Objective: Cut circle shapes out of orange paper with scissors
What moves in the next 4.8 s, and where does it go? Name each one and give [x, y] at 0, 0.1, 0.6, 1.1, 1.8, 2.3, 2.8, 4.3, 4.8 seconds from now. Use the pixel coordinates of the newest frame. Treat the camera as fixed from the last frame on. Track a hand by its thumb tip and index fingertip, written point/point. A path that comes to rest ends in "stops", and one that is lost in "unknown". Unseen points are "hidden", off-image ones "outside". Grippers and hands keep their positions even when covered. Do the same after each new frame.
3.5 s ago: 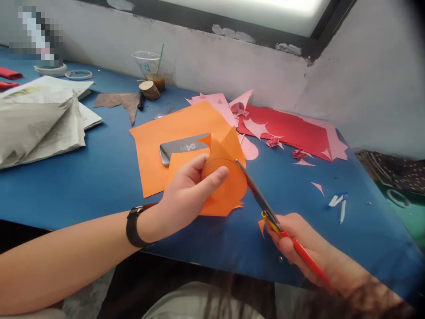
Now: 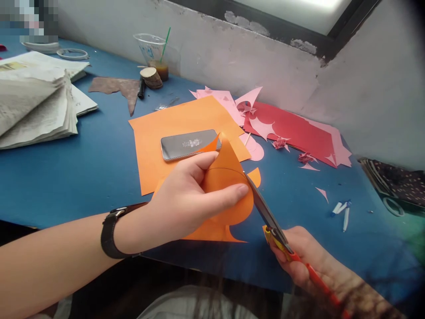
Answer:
left hand: [250, 191]/[237, 173] [251, 191]/[238, 173] [256, 195]/[235, 178] [253, 192]/[237, 171] [258, 194]/[230, 178] [255, 193]/[232, 172] [250, 190]/[232, 170] [248, 183]/[229, 166] [250, 188]/[228, 164]
right hand: [267, 276]/[285, 261] [277, 283]/[287, 263] [269, 277]/[288, 262] [268, 277]/[289, 263] [284, 279]/[290, 263] [281, 272]/[290, 262] [272, 267]/[287, 261] [274, 270]/[290, 259] [263, 260]/[288, 256]

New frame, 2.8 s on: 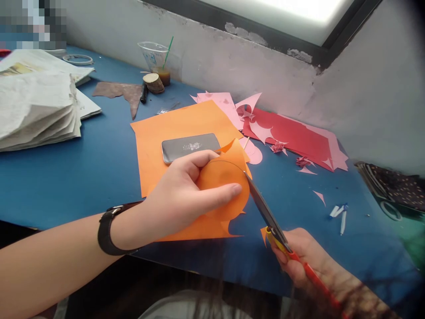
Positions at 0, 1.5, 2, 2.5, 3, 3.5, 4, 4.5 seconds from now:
left hand: [249, 192]/[231, 173] [247, 185]/[228, 168] [249, 190]/[228, 167] [249, 189]/[228, 172] [247, 192]/[236, 178] [246, 196]/[243, 176] [259, 187]/[244, 180] [253, 182]/[245, 177]
right hand: [270, 270]/[285, 264] [272, 272]/[288, 262] [262, 263]/[286, 259] [280, 271]/[288, 264] [284, 284]/[289, 267] [281, 276]/[288, 265] [285, 286]/[290, 266] [272, 282]/[288, 262]

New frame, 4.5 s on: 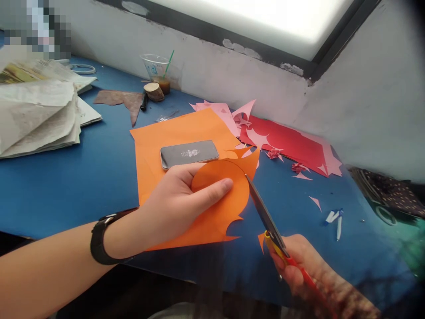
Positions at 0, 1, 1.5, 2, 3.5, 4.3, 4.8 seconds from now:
left hand: [247, 189]/[240, 185] [242, 193]/[239, 194] [247, 200]/[238, 202] [244, 202]/[236, 199] [242, 197]/[235, 201] [241, 196]/[236, 202] [246, 200]/[238, 195]
right hand: [268, 290]/[285, 270] [278, 277]/[284, 268] [274, 280]/[285, 269] [275, 280]/[281, 269] [277, 285]/[283, 272] [274, 277]/[282, 272] [275, 276]/[282, 271]

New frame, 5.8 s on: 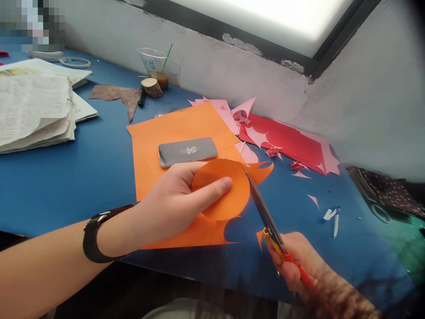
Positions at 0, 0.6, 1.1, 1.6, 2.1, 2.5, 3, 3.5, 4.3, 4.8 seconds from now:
left hand: [248, 187]/[235, 191] [245, 204]/[238, 193] [248, 197]/[233, 201] [250, 188]/[233, 197] [246, 189]/[230, 195] [243, 183]/[232, 187] [251, 195]/[234, 195] [243, 203]/[233, 204] [245, 197]/[235, 201] [244, 202]/[231, 207]

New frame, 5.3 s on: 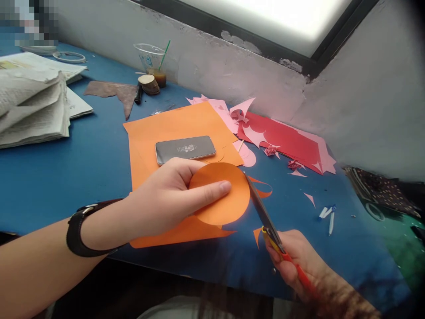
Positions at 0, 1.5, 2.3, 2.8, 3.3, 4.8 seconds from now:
scissors with red and yellow handles: [273, 234] [273, 235] [280, 211] [270, 186] [265, 181] [273, 185]
orange paper circle: [220, 193] [218, 193] [223, 184] [212, 175] [205, 154] [223, 156]
smartphone: [185, 149] [185, 149] [185, 149] [185, 149] hidden [199, 149]
left hand: [241, 196]/[220, 204] [240, 194]/[218, 205] [238, 189]/[229, 194] [216, 175]/[209, 172] [211, 152]/[203, 150] [207, 159]/[198, 141]
right hand: [264, 269]/[279, 263] [271, 273]/[285, 266] [274, 224]/[279, 237] [256, 190]/[274, 204] [266, 187]/[271, 191] [230, 153]/[230, 152]

